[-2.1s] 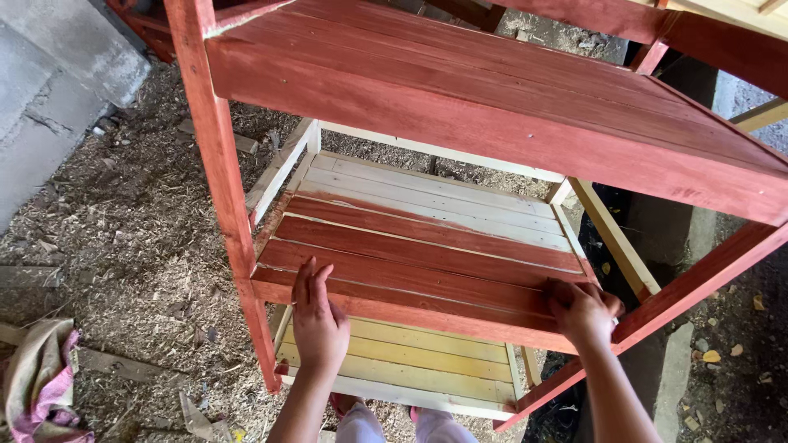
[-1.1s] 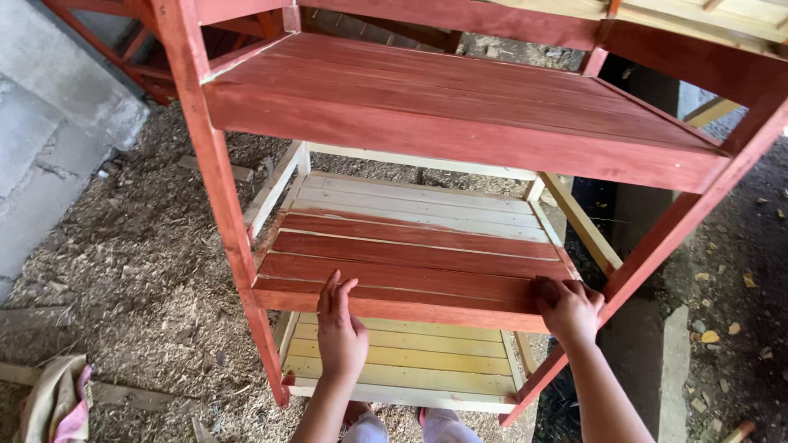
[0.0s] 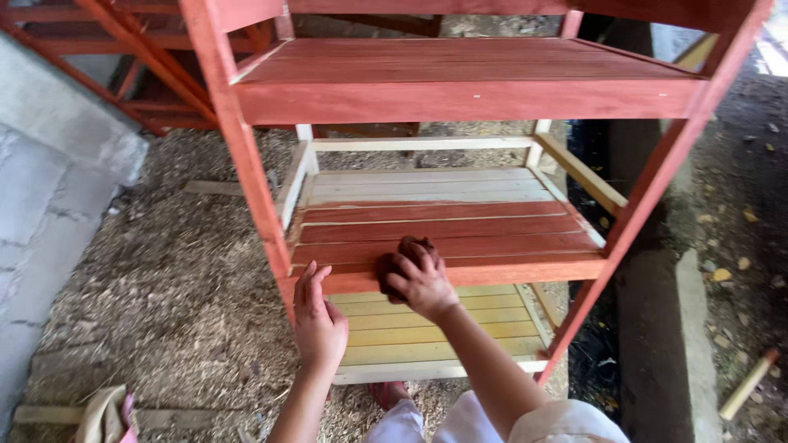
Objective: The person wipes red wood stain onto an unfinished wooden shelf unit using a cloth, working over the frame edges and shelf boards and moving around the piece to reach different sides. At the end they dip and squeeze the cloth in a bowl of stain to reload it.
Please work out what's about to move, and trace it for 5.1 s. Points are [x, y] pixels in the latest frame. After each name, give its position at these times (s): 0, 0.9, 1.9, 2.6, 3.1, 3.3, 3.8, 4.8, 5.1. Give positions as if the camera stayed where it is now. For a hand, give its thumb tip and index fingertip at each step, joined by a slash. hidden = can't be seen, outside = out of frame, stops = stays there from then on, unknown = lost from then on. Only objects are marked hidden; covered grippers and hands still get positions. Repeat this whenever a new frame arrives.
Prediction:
red-brown stain-soaked cloth: [401, 268] [646, 307] outside outside outside outside outside outside outside
left hand: [323, 304]/[325, 270] [605, 284]/[606, 285] outside outside outside outside outside outside outside
right hand: [389, 295]/[386, 277] [717, 311]/[670, 283] outside outside outside outside outside outside outside

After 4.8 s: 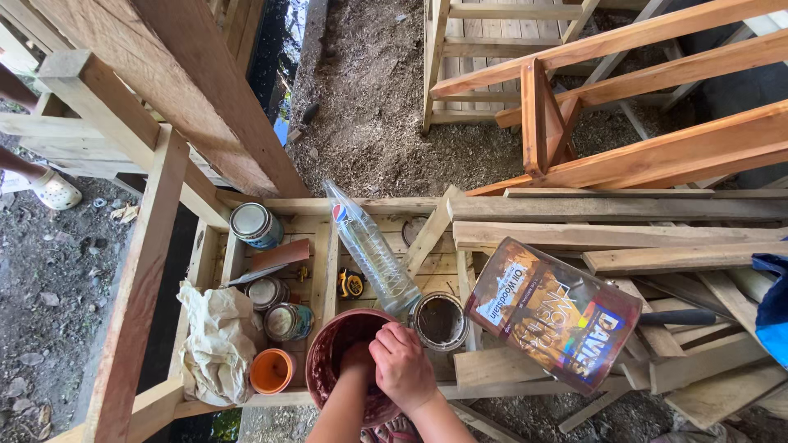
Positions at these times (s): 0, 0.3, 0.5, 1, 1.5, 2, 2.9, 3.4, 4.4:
red-brown stain-soaked cloth: [357, 348] [357, 350] [362, 350] [366, 351] [349, 352] [330, 363] [359, 348] [353, 351] [357, 355]
left hand: [382, 359]/[379, 360] [381, 348]/[379, 351] [393, 348]/[392, 349] [386, 339]/[386, 336] [340, 340]/[333, 335] [295, 342]/[294, 337] [323, 324]/[351, 320] [327, 326]/[331, 326] [331, 329]/[322, 339]
right hand: [378, 356]/[374, 348] [382, 360]/[377, 354] [382, 359]/[378, 353] [386, 356]/[381, 351] [393, 350]/[373, 323] [325, 395]/[316, 335] [368, 363]/[350, 307] [340, 329]/[347, 310] [338, 318]/[339, 321]

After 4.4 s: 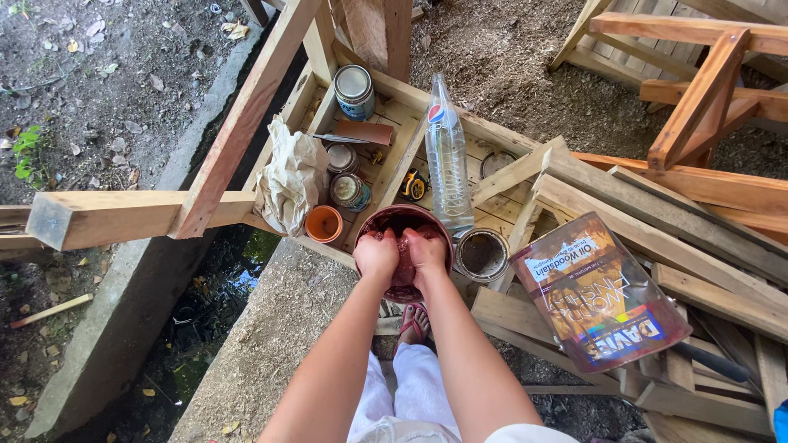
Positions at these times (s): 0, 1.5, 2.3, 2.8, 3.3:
left hand: [390, 225]/[377, 229] [391, 220]/[391, 230] [383, 222]/[414, 233] [392, 226]/[388, 223] [379, 226]/[395, 229]

